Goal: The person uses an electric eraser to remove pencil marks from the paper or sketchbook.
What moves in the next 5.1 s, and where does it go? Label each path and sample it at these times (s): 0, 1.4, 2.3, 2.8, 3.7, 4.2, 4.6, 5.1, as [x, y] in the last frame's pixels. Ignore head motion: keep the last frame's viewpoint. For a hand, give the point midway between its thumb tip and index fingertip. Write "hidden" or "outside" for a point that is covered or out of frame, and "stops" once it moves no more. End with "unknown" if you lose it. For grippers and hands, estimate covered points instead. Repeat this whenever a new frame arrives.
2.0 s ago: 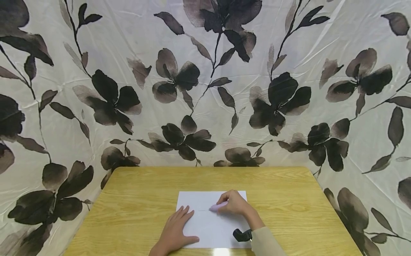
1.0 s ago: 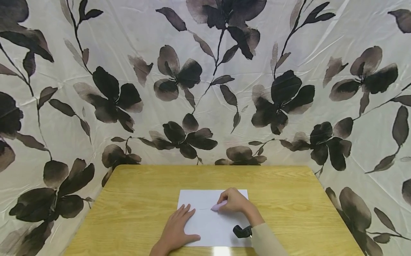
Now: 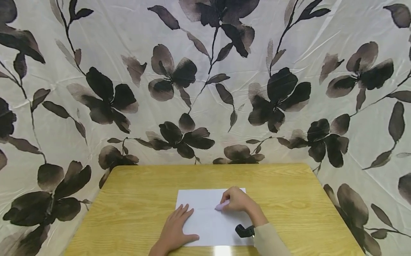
lilac electric eraser: [222, 206] [215, 205] [214, 204] [214, 205] [210, 205] [210, 205] [213, 205] [214, 204]
right hand: [215, 206] [209, 206] stops

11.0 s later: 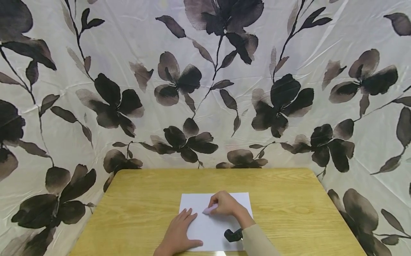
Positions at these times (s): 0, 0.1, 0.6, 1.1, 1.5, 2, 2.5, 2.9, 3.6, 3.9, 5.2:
lilac electric eraser: [210, 209] [209, 209] [210, 210] [210, 210] [215, 210] [212, 209] [214, 209] [212, 209] [214, 210] [214, 209] [222, 208]
right hand: [204, 210] [203, 209] [204, 210] [204, 209] [209, 209] [205, 209] [206, 209] [205, 209] [207, 209] [206, 209] [215, 207]

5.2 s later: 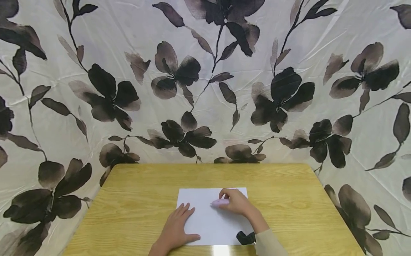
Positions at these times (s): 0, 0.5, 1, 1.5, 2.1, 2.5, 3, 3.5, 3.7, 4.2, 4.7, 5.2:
lilac electric eraser: [220, 203] [243, 213] [239, 214] stops
right hand: [213, 202] [232, 211] [229, 212] [229, 218] stops

